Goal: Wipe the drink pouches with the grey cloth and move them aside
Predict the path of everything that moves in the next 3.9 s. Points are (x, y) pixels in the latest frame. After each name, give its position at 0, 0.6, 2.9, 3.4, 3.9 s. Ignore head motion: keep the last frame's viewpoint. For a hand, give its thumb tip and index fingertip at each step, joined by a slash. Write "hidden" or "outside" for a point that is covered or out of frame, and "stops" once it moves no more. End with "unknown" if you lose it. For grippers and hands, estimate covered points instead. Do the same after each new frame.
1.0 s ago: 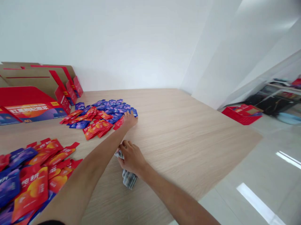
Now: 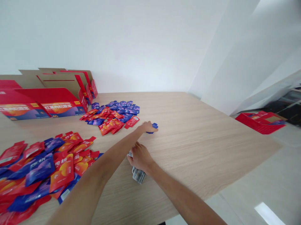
grey striped cloth: (137, 170) hidden (134, 175) (133, 169) (133, 166)
blue drink pouch: (153, 128) (128, 156) (111, 166) (113, 168) hidden
left hand: (155, 128)/(153, 125) (129, 145)/(141, 148) (119, 156)/(123, 155) (121, 156)/(123, 157) unknown

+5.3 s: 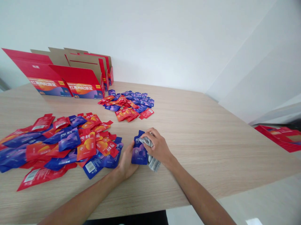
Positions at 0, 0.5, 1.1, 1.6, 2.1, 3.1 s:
grey striped cloth: (151, 154) (155, 149) (152, 151) (147, 162) (151, 149) (148, 164)
right hand: (145, 143)/(140, 139) (157, 130)/(155, 129) (148, 141)/(145, 138) (138, 156)/(134, 153) (147, 141)/(142, 137) (139, 162)/(134, 160)

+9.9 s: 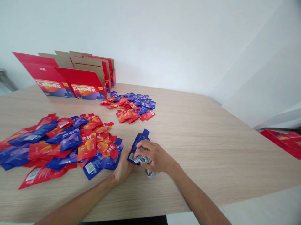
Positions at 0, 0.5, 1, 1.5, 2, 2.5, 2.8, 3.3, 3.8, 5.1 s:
grey striped cloth: (146, 164) (149, 154) (151, 149) (151, 150) (147, 164) (149, 157) (147, 159) (148, 165) (150, 155) (148, 155)
blue drink pouch: (138, 148) (138, 151) (139, 149) (137, 146) (136, 147) (138, 149) (137, 149) (137, 147) (139, 150) (82, 125)
left hand: (132, 146)/(139, 149) (134, 147)/(143, 153) (134, 145)/(145, 150) (140, 151)/(140, 144) (135, 142)/(137, 144) (136, 144)/(141, 144) (136, 143)/(140, 145) (135, 143)/(138, 146) (137, 145)/(142, 147) (83, 121)/(82, 126)
right hand: (139, 161)/(135, 159) (144, 148)/(140, 145) (149, 142)/(144, 138) (149, 142)/(145, 138) (138, 161)/(135, 158) (142, 151)/(139, 147) (141, 153)/(137, 149) (139, 161)/(135, 157) (143, 150)/(139, 147) (142, 149)/(139, 145)

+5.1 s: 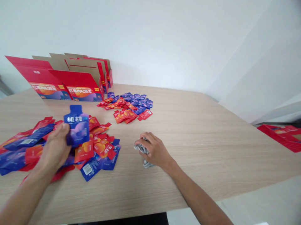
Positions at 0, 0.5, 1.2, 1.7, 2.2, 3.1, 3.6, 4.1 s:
grey striped cloth: (145, 154) (146, 153) (145, 152) (146, 148) (147, 147) (144, 156) (138, 168) (147, 151)
blue drink pouch: (77, 128) (65, 129) (44, 132) stops
blue drink pouch: (140, 111) (140, 111) (140, 111) (140, 111) (141, 109) (136, 142) (145, 147) (138, 149)
right hand: (139, 149)/(136, 145) (140, 148)/(136, 144) (139, 148)/(136, 143) (140, 144)/(139, 139) (141, 142)/(140, 137) (141, 142)/(139, 140) (130, 164)/(128, 159) (143, 142)/(139, 138)

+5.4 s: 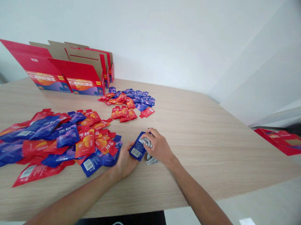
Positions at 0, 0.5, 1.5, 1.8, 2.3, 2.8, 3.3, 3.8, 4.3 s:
grey striped cloth: (149, 149) (151, 147) (150, 160) (150, 153) (148, 157) (148, 164) (148, 163) (150, 155) (151, 150)
right hand: (144, 144)/(140, 140) (147, 139)/(143, 136) (141, 154)/(138, 151) (144, 143)/(141, 139) (141, 151)/(137, 147) (138, 159)/(134, 156) (139, 158)/(135, 156) (142, 149)/(138, 146) (145, 142)/(141, 139)

